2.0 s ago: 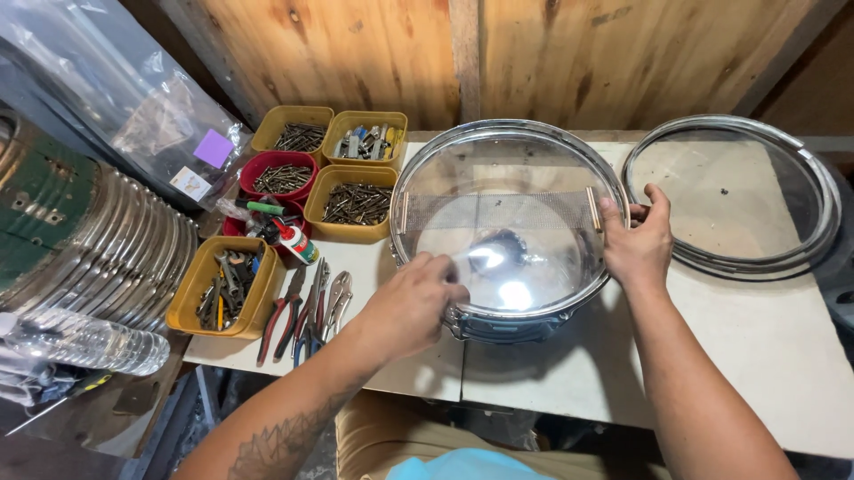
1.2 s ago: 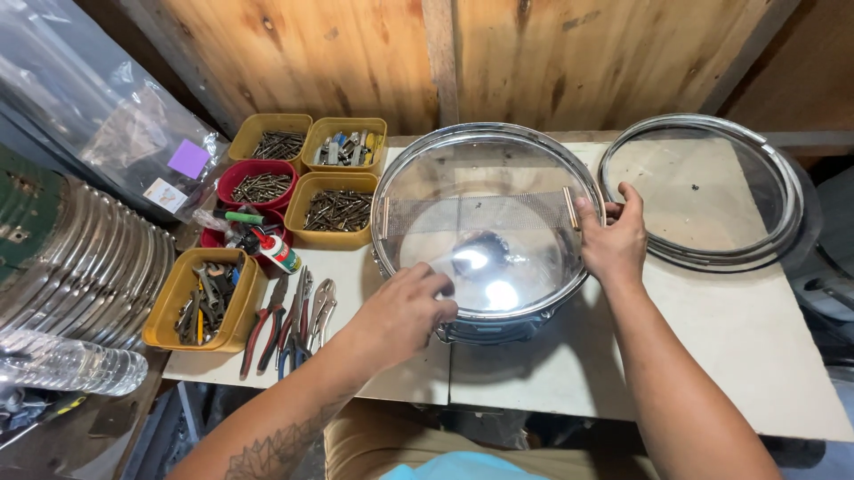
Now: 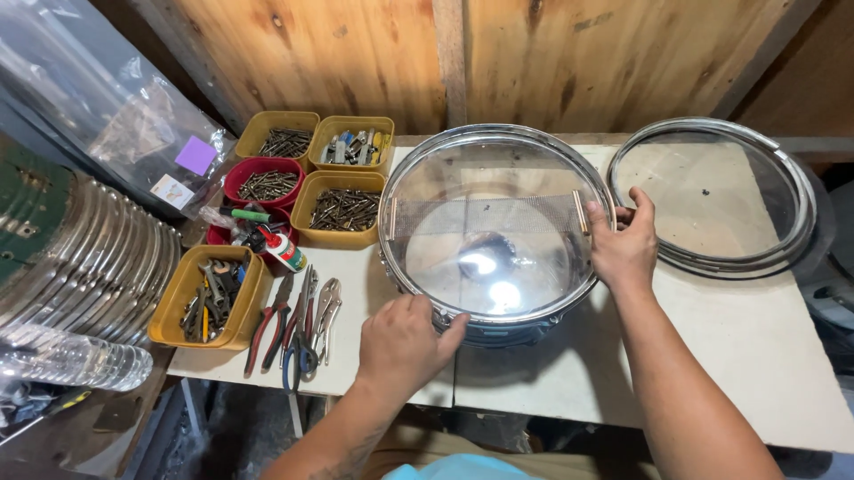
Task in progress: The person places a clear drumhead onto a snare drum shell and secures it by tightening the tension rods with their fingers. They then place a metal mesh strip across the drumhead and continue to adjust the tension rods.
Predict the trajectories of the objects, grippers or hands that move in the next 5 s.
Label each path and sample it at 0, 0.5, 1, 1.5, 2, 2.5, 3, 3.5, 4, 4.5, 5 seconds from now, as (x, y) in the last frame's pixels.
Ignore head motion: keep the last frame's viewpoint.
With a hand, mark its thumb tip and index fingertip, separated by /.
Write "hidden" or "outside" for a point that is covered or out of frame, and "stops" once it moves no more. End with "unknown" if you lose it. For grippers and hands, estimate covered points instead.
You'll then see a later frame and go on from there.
small metal drum key: (443, 319) (406, 282) (370, 245) hidden hidden hidden hidden hidden (376, 280) (382, 259) (382, 262)
left hand: (462, 322)/(423, 322) (444, 333)/(440, 325) (363, 250)/(372, 235) (389, 218)/(383, 226) (386, 220)/(385, 212) (388, 220)/(383, 216) (388, 228)/(390, 238) (441, 314)/(429, 337) (373, 296)/(385, 264) (384, 270)/(389, 250) (362, 271)/(396, 255)
right hand: (592, 203)/(636, 193) (594, 204)/(637, 194) (597, 204)/(639, 194) (600, 205)/(643, 198) (598, 208)/(642, 199) (598, 205)/(645, 199) (603, 274)/(656, 262) (597, 178)/(637, 159) (583, 193)/(618, 170) stops

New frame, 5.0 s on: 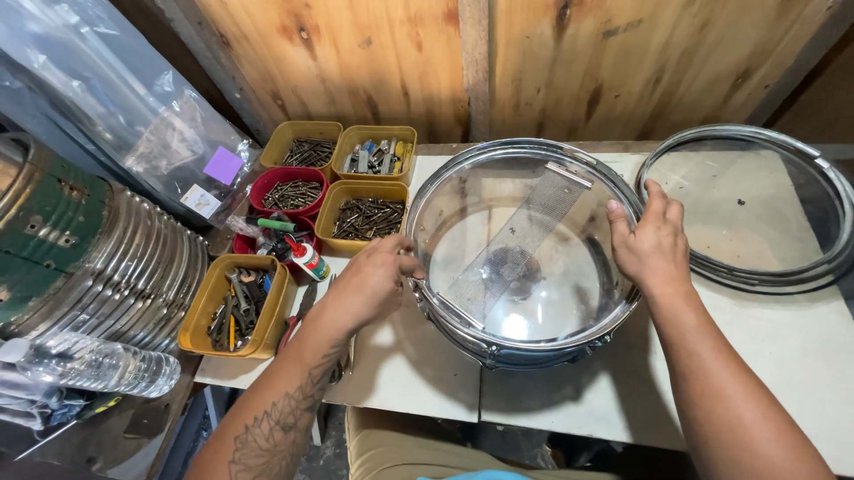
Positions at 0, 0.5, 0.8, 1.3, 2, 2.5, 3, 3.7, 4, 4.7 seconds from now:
snare drum with clear head and snare wires: (524, 251) (525, 250) (526, 251) (525, 251) (528, 253) (527, 254) (530, 252) (527, 243) (536, 240) (537, 238)
small metal drum key: (410, 277) (410, 278) (410, 279) (411, 280) (418, 281) hidden hidden hidden (401, 254) (419, 262)
left hand: (389, 287)/(423, 270) (414, 294)/(416, 275) (402, 296)/(415, 281) (405, 293)/(414, 283) (436, 282)/(399, 299) (419, 287)/(416, 292) (390, 289)/(419, 287) (439, 319)/(459, 319) (398, 254)/(401, 241) (418, 261)/(426, 263)
right hand: (615, 202)/(651, 183) (616, 203)/(652, 185) (617, 204)/(653, 185) (619, 203)/(653, 186) (619, 204)/(654, 188) (619, 204)/(654, 187) (624, 290)/(699, 278) (639, 257)/(679, 222) (649, 204)/(704, 182) (605, 215)/(656, 178)

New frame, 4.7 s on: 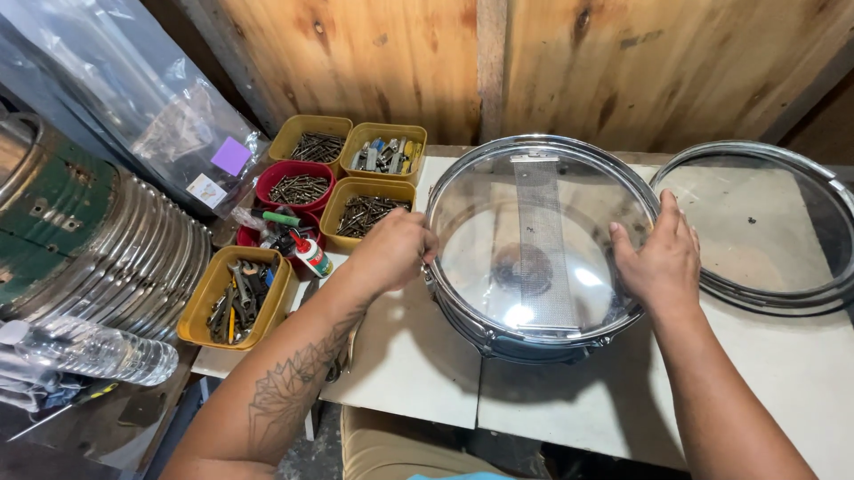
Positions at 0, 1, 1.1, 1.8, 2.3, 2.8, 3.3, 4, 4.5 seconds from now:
left hand: (424, 263)/(433, 266) (410, 265)/(440, 252) (417, 265)/(440, 262) (418, 260)/(444, 246) (441, 264)/(401, 272) (435, 269)/(426, 253) (412, 242)/(408, 244) (421, 253)/(442, 253) (437, 278)/(426, 275)

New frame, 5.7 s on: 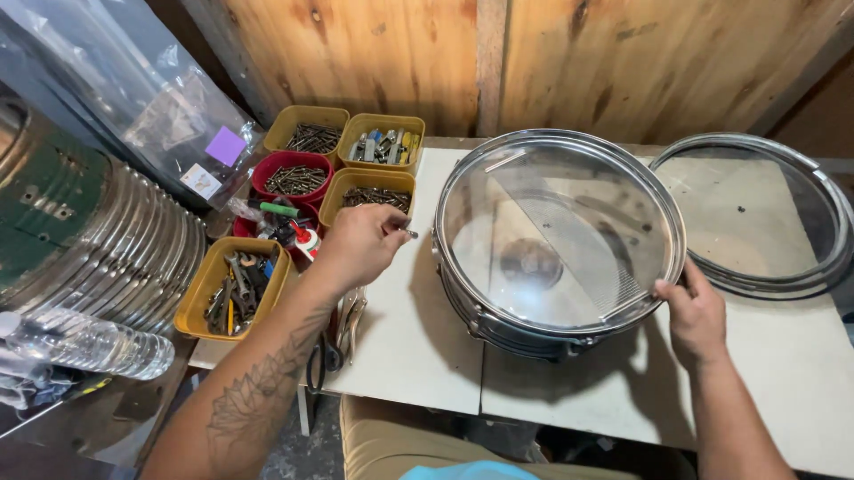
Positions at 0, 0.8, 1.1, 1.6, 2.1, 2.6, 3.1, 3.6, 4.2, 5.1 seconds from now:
snare drum with clear head and snare wires: (558, 240) (539, 238) stops
small metal drum key: (408, 233) (432, 253) (436, 258) hidden hidden hidden (440, 271) hidden hidden hidden
left hand: (407, 234)/(408, 223) (424, 263)/(427, 260) (431, 268)/(425, 274) (444, 265)/(425, 279) (441, 277)/(434, 280) (453, 265)/(410, 287) (419, 280)/(457, 272) (449, 276)/(423, 281) (431, 253)/(425, 261) (412, 288)/(447, 265)
right hand: (662, 285)/(669, 249) (652, 231)/(630, 203) (633, 186)/(664, 186) (614, 198)/(665, 173) stops

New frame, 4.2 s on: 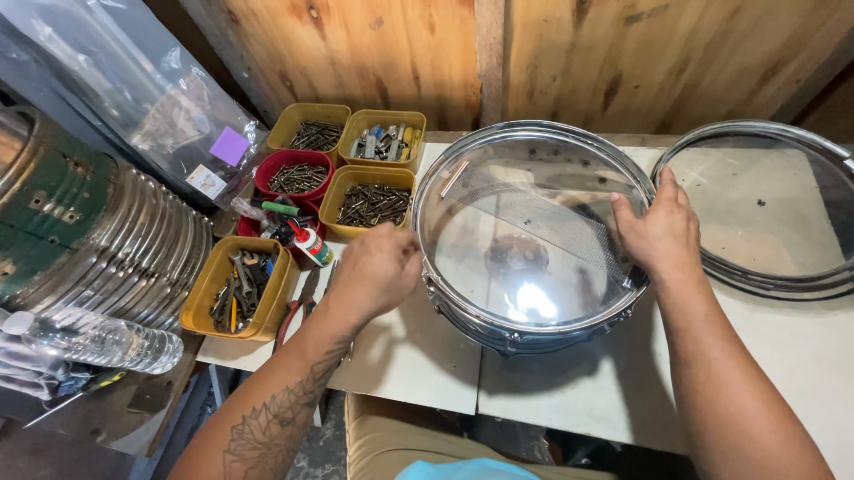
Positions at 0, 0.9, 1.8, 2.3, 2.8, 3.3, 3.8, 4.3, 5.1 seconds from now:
left hand: (418, 256)/(413, 264) (400, 291)/(435, 267) (432, 293)/(429, 286) (439, 293)/(415, 291) (412, 280)/(427, 266) (417, 288)/(434, 266) (429, 300)/(439, 292) (383, 253)/(412, 223) (512, 353)/(495, 332)
right hand: (616, 196)/(671, 170) (617, 197)/(672, 171) (618, 197)/(673, 171) (617, 196)/(673, 168) (619, 197)/(674, 171) (617, 196)/(672, 170) (620, 195)/(676, 169) (531, 318)/(547, 290) (640, 254)/(632, 246)

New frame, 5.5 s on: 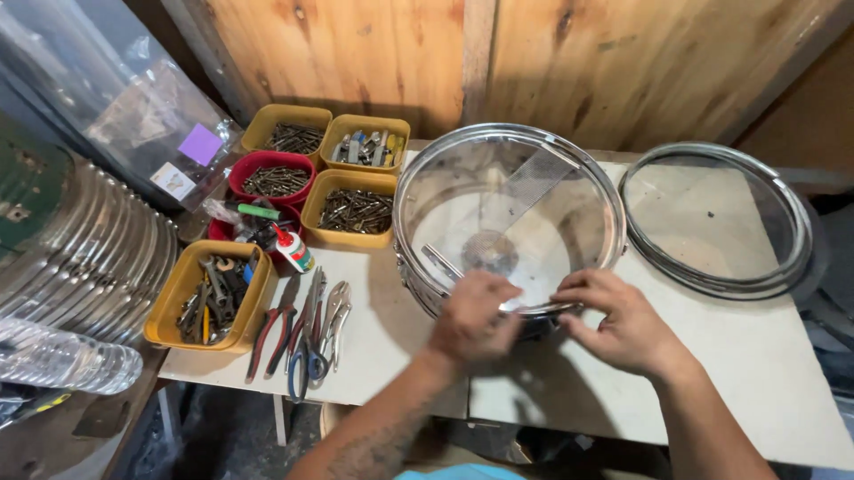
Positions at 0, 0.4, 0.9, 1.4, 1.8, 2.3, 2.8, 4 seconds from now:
snare drum with clear head and snare wires: (510, 227) (510, 227) (521, 227) stops
small metal drum key: (510, 307) (500, 308) (490, 310) (522, 306) (518, 313) hidden hidden hidden
left hand: (519, 304)/(526, 297) (439, 293)/(431, 271) (476, 297)/(459, 285) (411, 262)/(415, 246) (421, 265)/(434, 242) (429, 257)/(426, 243) stops
right hand: (560, 315)/(553, 299) (549, 309)/(540, 303) (505, 315)/(496, 312) (540, 324)/(520, 320) (519, 328)/(524, 311) (526, 312)/(519, 299) (522, 317)/(539, 316) (506, 302)/(541, 318)

